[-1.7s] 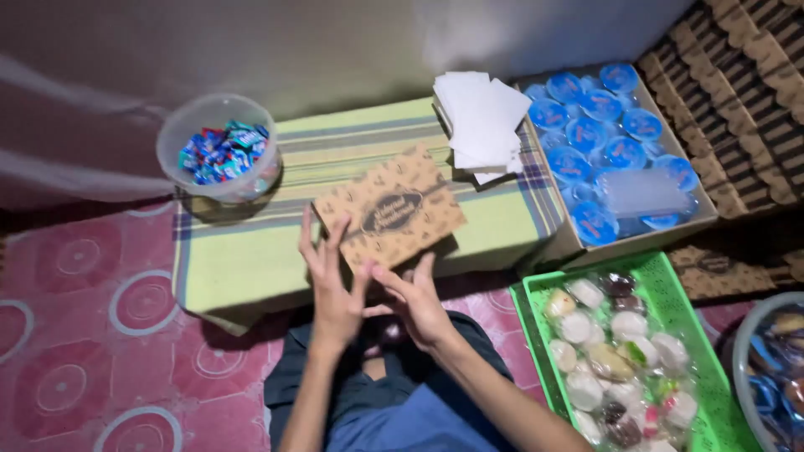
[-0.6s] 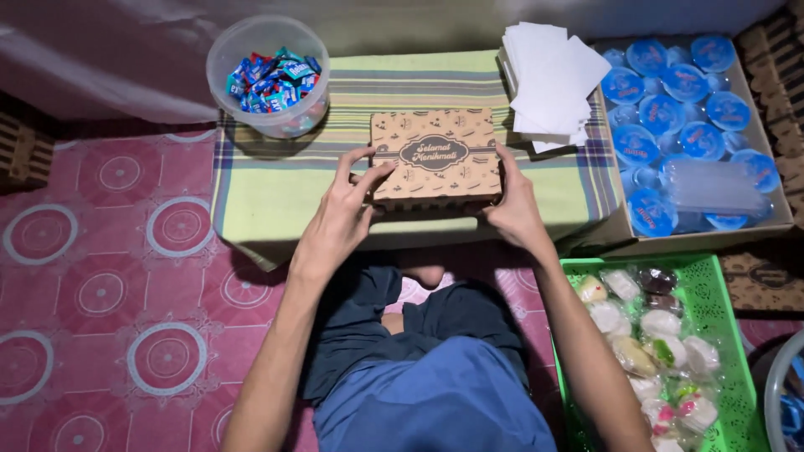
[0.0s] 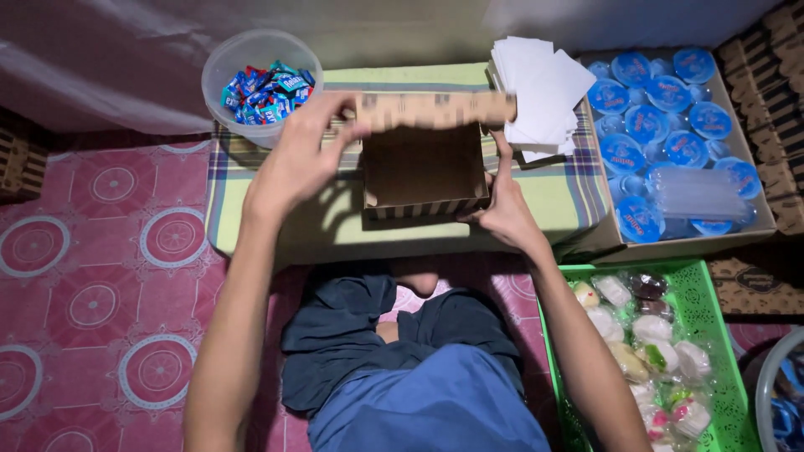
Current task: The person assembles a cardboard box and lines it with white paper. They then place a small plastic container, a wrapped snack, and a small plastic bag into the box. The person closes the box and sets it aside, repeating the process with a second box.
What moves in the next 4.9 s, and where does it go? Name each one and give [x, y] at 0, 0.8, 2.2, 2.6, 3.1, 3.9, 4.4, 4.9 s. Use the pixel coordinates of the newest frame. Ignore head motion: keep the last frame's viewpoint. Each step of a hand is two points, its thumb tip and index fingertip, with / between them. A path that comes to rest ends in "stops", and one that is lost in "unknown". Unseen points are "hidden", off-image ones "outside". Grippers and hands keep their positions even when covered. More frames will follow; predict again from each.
brown cardboard snack box: [425, 157] [413, 149] [411, 150] [410, 154] [408, 154] [413, 152] [410, 151] [375, 190]
white paper napkin: [555, 90] [555, 90] [555, 90] [555, 90] [555, 90] [555, 90] [544, 91] [524, 100]
left hand: [367, 127]/[363, 107] [393, 96]/[378, 80] [357, 202]/[345, 155] [372, 211]/[349, 163] [372, 149]/[347, 138] [366, 150]/[355, 151] [366, 149]/[354, 151] [424, 138]/[411, 107]
right hand: [458, 220]/[495, 129] [452, 224]/[466, 169] [471, 198]/[481, 153] [470, 198]/[480, 154] [451, 156]/[478, 134] [515, 127]/[529, 100] [548, 128]/[547, 119] [541, 111]/[543, 103]

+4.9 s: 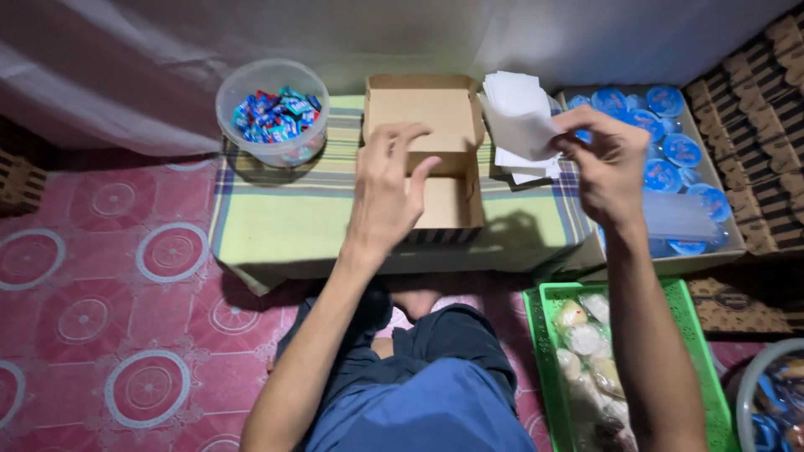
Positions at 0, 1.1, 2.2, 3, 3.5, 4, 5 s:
white paper napkin: [525, 129] [460, 150] [432, 140] [432, 167] [415, 185] [412, 182] [424, 194]
left hand: [439, 158]/[428, 130] [439, 184]/[449, 174] [394, 164]/[368, 151] [430, 216]/[448, 189] [432, 231]/[425, 216] [432, 237]/[422, 215] [420, 213]/[413, 189]
right hand: [542, 139]/[543, 132] [456, 172]/[462, 169] [482, 134]/[488, 124] [448, 141]/[415, 110] [438, 163]/[429, 155] [431, 166]/[427, 155] [447, 212]/[436, 184]

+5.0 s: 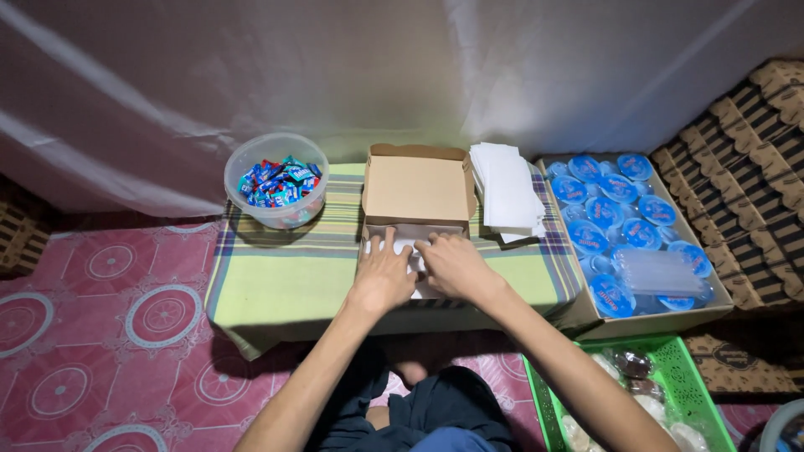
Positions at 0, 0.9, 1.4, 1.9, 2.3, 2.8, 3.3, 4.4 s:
white paper napkin: [415, 257] [416, 264] [416, 263] [417, 259] [419, 262] [416, 258] [438, 260] [438, 260]
water cup with blue lid: [587, 237] [587, 237] [587, 237] [587, 237] [587, 237] [587, 237] hidden [620, 193]
left hand: [411, 275]/[404, 253] [417, 276]/[401, 249] [418, 274]/[401, 247] [430, 276]/[418, 257] [419, 272]/[411, 261] [426, 274]/[418, 268] [361, 258]/[362, 226] [356, 259]/[353, 229]
right hand: [437, 274]/[425, 247] [442, 270]/[427, 252] [446, 271]/[429, 241] [446, 261]/[430, 235] [444, 270]/[445, 260] [446, 270]/[448, 267] [557, 206]/[544, 199] [605, 212]/[632, 151]

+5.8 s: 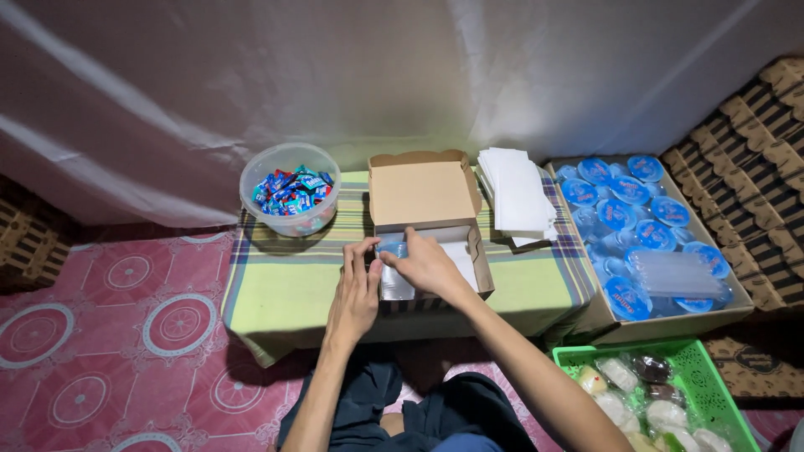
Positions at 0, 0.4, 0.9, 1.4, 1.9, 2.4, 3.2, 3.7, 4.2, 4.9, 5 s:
clear pack of straws: [676, 274] [676, 274] [676, 274] [676, 274] [675, 277] [664, 277] [482, 261] [464, 264] [471, 261] [478, 273] [475, 270]
left hand: [376, 260]/[381, 240] [375, 260]/[383, 249] [428, 324]/[394, 238] [420, 311]/[392, 243] [423, 314]/[391, 245] [423, 321]/[392, 244] [436, 284]/[426, 253] [425, 278]/[407, 259] [422, 275]/[404, 270] [430, 276]/[414, 270] [437, 280]/[419, 278]
right hand: [382, 257]/[407, 238] [383, 261]/[403, 253] [410, 252]/[411, 248] [523, 222]/[525, 216] [657, 315]/[644, 253] [667, 302]/[670, 263] [456, 270]/[469, 243] [451, 272]/[458, 254] [491, 251]/[486, 221] [464, 274]/[471, 268] [451, 288]/[477, 277]

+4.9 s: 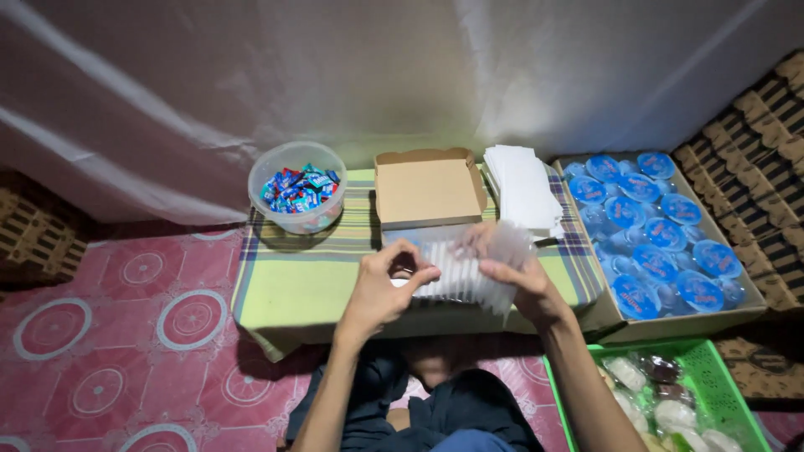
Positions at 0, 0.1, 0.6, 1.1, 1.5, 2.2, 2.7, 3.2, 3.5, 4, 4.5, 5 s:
clear pack of straws: [480, 266] [478, 264] [473, 250] [468, 248] [487, 242] [559, 256] [534, 259] [583, 248] [664, 224] [635, 225] [611, 239] [611, 239]
single clear wrapped straw: hidden hidden hidden hidden [442, 254] [429, 257] [430, 269] [431, 271] hidden hidden hidden hidden
left hand: [436, 272]/[420, 266] [442, 276]/[424, 273] [446, 267]/[438, 260] [448, 260]/[443, 262] [442, 260]/[444, 252] [422, 236]/[437, 222] [446, 224]/[452, 230] [434, 245]/[438, 235] [391, 230]/[402, 215] [347, 251]/[353, 240] [354, 270]/[350, 250] [319, 221]/[321, 221]
right hand: [469, 269]/[475, 264] [455, 284]/[482, 273] [440, 265]/[468, 259] [445, 264]/[452, 244] [469, 257]/[474, 241] [529, 262]/[540, 233] [510, 263]/[512, 236] [585, 255]/[602, 216] [662, 232]/[686, 210] [636, 236]/[658, 193] [603, 255]/[611, 220] [544, 255]/[568, 227]

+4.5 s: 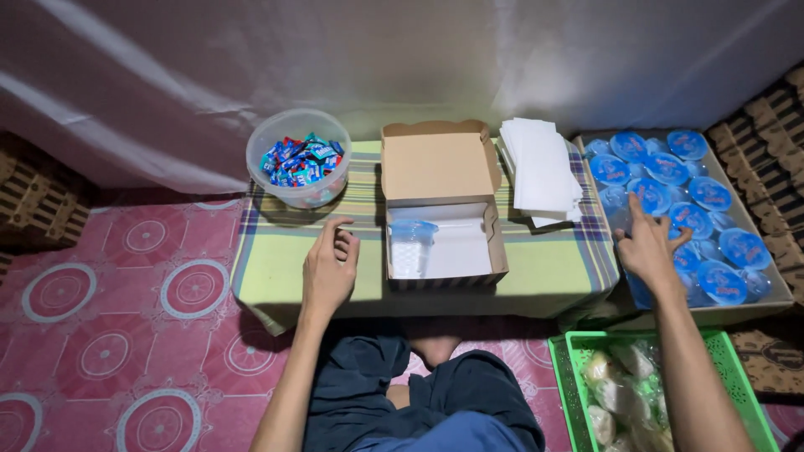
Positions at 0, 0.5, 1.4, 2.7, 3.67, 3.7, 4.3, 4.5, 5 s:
wrapped white and pink cake: hidden hidden hidden [669, 364] [467, 245] [467, 245] [464, 263] [464, 264] [476, 259]
left hand: [354, 244]/[351, 223] [318, 191]/[319, 192] [361, 159]/[367, 146] [397, 226]/[407, 212] [390, 226]/[392, 218] stops
right hand: [621, 235]/[634, 198] [558, 234]/[587, 205] [581, 243]/[596, 227] [696, 372]/[667, 330] [484, 258]/[462, 226] [493, 259]/[464, 229] [480, 266]/[472, 251] [477, 271]/[468, 250] [590, 278]/[582, 262]

